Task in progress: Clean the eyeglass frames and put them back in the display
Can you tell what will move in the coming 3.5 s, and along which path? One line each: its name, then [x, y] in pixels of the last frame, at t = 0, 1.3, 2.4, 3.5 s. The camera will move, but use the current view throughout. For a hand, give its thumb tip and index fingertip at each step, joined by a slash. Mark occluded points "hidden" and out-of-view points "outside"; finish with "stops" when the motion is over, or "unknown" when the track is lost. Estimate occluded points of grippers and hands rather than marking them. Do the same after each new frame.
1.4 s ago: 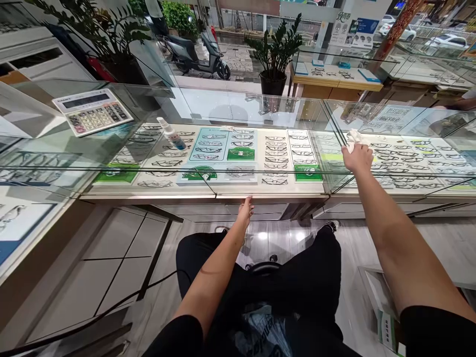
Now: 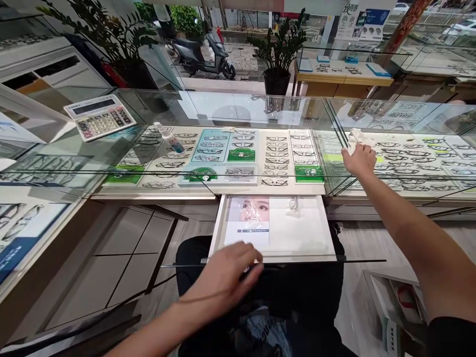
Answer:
dark thin-rimmed eyeglass frames: [305, 162] [305, 162] [304, 157] [314, 222]
left hand: [259, 271]/[257, 278] [303, 179]/[302, 178] [310, 171]/[309, 169] [302, 216]/[300, 221]

